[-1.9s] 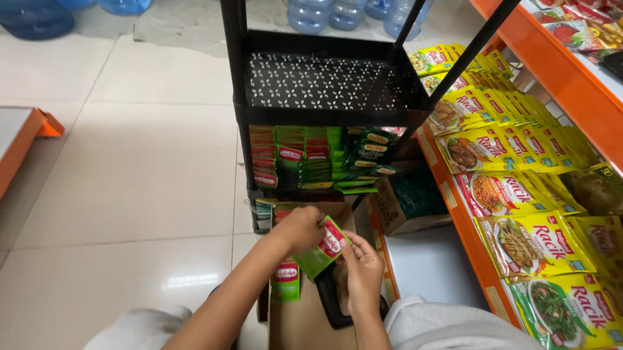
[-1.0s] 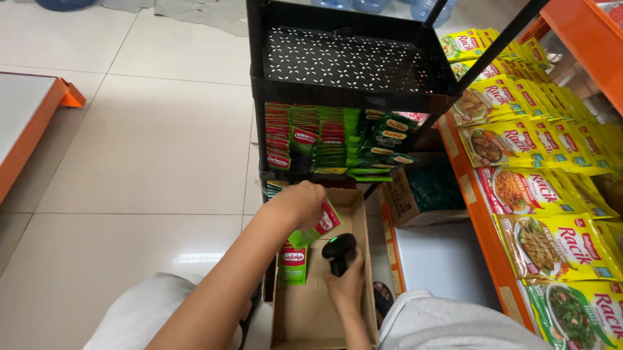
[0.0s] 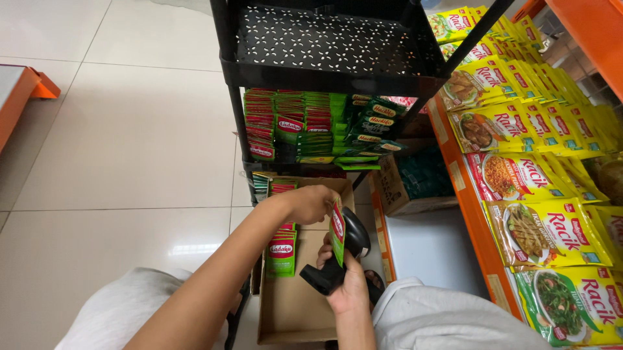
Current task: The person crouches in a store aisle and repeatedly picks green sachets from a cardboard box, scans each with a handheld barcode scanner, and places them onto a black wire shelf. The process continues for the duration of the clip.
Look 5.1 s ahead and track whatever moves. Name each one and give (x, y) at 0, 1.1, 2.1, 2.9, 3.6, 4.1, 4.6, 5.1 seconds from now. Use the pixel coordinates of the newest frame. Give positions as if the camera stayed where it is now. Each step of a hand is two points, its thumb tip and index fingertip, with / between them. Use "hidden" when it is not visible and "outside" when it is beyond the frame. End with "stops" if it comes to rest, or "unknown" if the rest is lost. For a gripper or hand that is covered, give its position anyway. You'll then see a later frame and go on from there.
black handheld barcode scanner: (339, 260) (354, 255) (339, 258) (337, 256) (322, 257) (309, 218) (279, 224) (279, 224)
green and red Ladaku sachet: (338, 233) (334, 219) (316, 191) (311, 180) (301, 176) (289, 176) (292, 193) (293, 227)
left hand: (317, 212)/(335, 218) (325, 224)/(317, 212) (298, 196)/(299, 180) (294, 185)/(294, 176) (286, 178)/(287, 167) (279, 179)/(282, 168) (279, 189)/(285, 181) (283, 205)/(285, 200)
right hand: (340, 245)/(331, 234) (335, 244)/(353, 244) (326, 251)/(337, 240) (325, 260)/(336, 248) (323, 262)/(347, 233) (314, 234)/(335, 204) (311, 216)/(316, 203) (311, 237)/(313, 233)

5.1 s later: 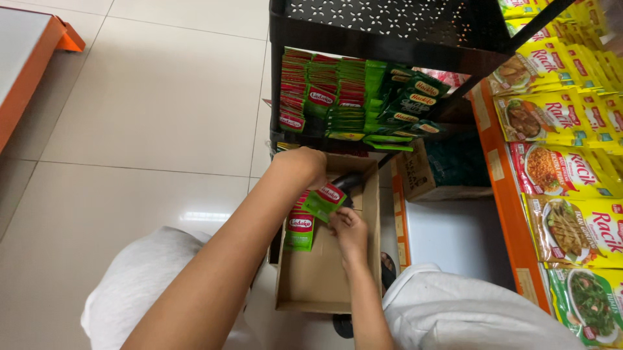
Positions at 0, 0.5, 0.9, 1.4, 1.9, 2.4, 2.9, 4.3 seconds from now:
black handheld barcode scanner: (347, 191) (347, 191) (347, 191) (347, 191) (347, 191) (347, 191) (347, 191) (361, 215)
green and red Ladaku sachet: (324, 201) (316, 222) (306, 235) (300, 231) (303, 237) stops
green and red Ladaku sachet: hidden hidden hidden hidden hidden (323, 100) (325, 102) (338, 196)
left hand: (312, 179)/(313, 175) (332, 183)/(332, 180) (331, 183)/(330, 184) (315, 183)/(319, 179) (312, 178)/(314, 173) (302, 159)/(303, 158) (315, 155)/(317, 152) (332, 180)/(342, 170)
right hand: (331, 214)/(333, 211) (326, 230)/(328, 224) (314, 247)/(312, 243) (312, 248)/(313, 235) (320, 205)/(320, 192) (332, 112)/(334, 96) (338, 100)/(338, 95) (344, 227)/(353, 203)

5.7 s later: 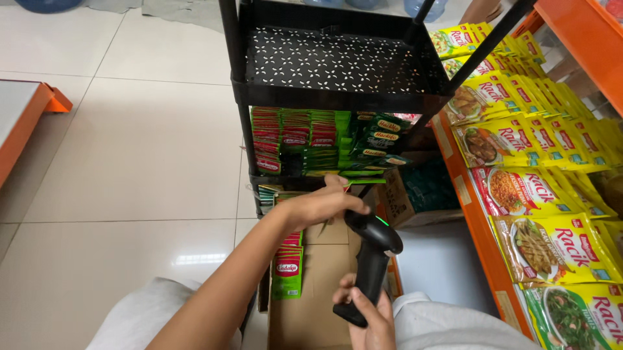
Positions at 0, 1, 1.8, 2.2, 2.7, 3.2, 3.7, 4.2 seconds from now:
black handheld barcode scanner: (371, 262) (371, 280) (360, 281) (352, 283) (348, 280) (320, 236) (308, 241) (295, 252)
green and red Ladaku sachet: (328, 216) (312, 207) (312, 207) (311, 204) (308, 203) (307, 200) (308, 205) (314, 238)
left hand: (368, 208)/(350, 190) (321, 187)/(336, 179) (323, 185)/(329, 178) (314, 183)/(330, 178) (312, 182)/(327, 176) (310, 180)/(327, 175) (310, 188)/(327, 184) (319, 204)/(329, 199)
right hand: (355, 291)/(351, 280) (347, 292)/(363, 259) (343, 290)/(344, 293) (337, 296)/(338, 281) (337, 294)/(339, 277) (323, 262)/(330, 243) (332, 247)/(335, 232) (333, 254)/(333, 243)

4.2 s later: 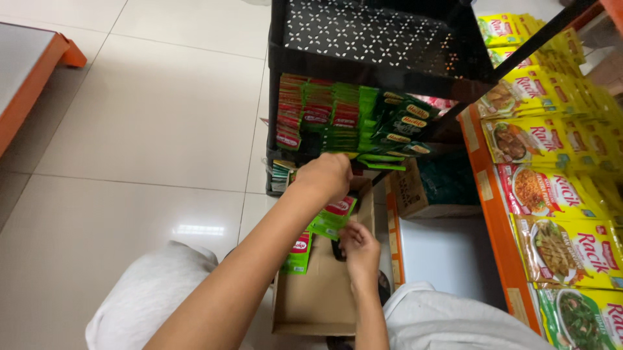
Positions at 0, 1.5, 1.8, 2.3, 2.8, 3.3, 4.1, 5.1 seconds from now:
black handheld barcode scanner: (338, 247) (338, 247) (338, 247) (338, 247) (338, 247) (338, 247) (346, 217) (377, 282)
green and red Ladaku sachet: (332, 217) (301, 253) stops
green and red Ladaku sachet: hidden hidden hidden hidden hidden (341, 134) (347, 184) (335, 184)
left hand: (341, 183)/(351, 180) (323, 203)/(326, 202) (323, 205)/(329, 202) (329, 208)/(331, 199) (316, 201)/(321, 195) (305, 176)/(303, 172) (321, 188)/(332, 178) (313, 184)/(323, 162)
right hand: (345, 235)/(346, 225) (308, 261)/(319, 233) (298, 259)/(312, 225) (339, 186)/(337, 170) (326, 122)/(332, 121) (358, 144)/(357, 141) (334, 240)/(354, 215) (343, 314)/(343, 276)

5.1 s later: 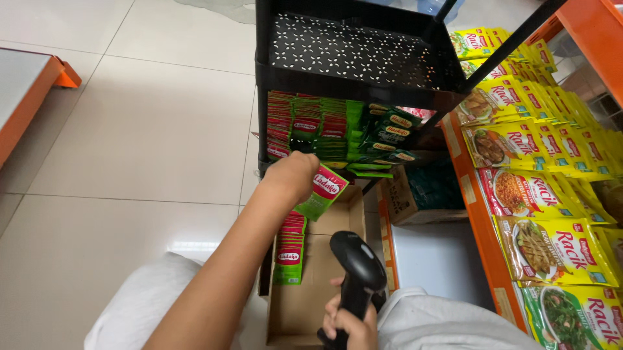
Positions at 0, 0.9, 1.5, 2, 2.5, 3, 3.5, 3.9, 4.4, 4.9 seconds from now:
black handheld barcode scanner: (357, 282) (373, 290) (363, 291) (358, 292) (358, 295) (366, 296) (325, 255) (309, 225) (288, 238) (288, 238)
green and red Ladaku sachet: (322, 192) (339, 194) (331, 195) (333, 195) (337, 196) (334, 191) (334, 182) (336, 174) (336, 187) (324, 213)
left hand: (300, 193)/(310, 172) (341, 192)/(334, 185) (330, 196)/(323, 183) (331, 197)/(324, 183) (335, 201)/(326, 185) (336, 193)/(325, 187) (317, 183)/(317, 175) (315, 175)/(321, 172) (313, 180)/(322, 177) (308, 190)/(317, 186)
right hand: (333, 320)/(332, 282) (337, 320)/(341, 292) (333, 323)/(337, 298) (328, 325)/(334, 300) (324, 327)/(333, 300) (328, 320)/(339, 301) (318, 277)/(338, 250) (313, 242)/(335, 219) (334, 221)/(333, 211) (321, 232)/(321, 229)

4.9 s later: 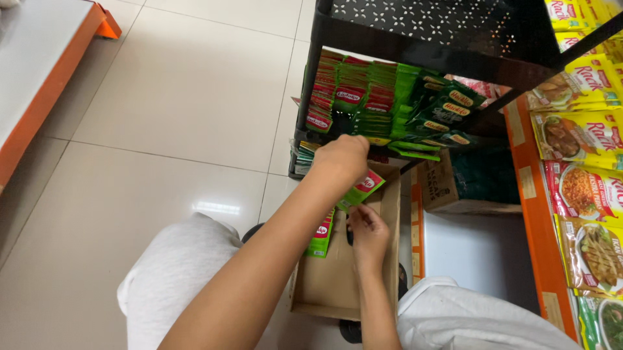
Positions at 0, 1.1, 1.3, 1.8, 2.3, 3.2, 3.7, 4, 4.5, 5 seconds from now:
green and red Ladaku sachet: (360, 191) (321, 239) (321, 240) (322, 239) (325, 234) (325, 236) (320, 238) stops
left hand: (350, 164)/(358, 160) (352, 162)/(360, 161) (351, 161)/(360, 160) (352, 161)/(359, 160) (350, 163)/(357, 160) (351, 160)/(359, 159) (346, 160)/(352, 156) (328, 167)/(335, 158) (328, 164)/(334, 152) (340, 157)/(342, 120)
right hand: (353, 210)/(353, 206) (327, 254)/(329, 249) (326, 254)/(330, 247) (326, 249)/(333, 235) (318, 242)/(333, 224) (317, 248)/(340, 222) (323, 237)/(344, 210) (346, 202)/(355, 174) (377, 138)/(380, 108) (343, 123)/(358, 100)

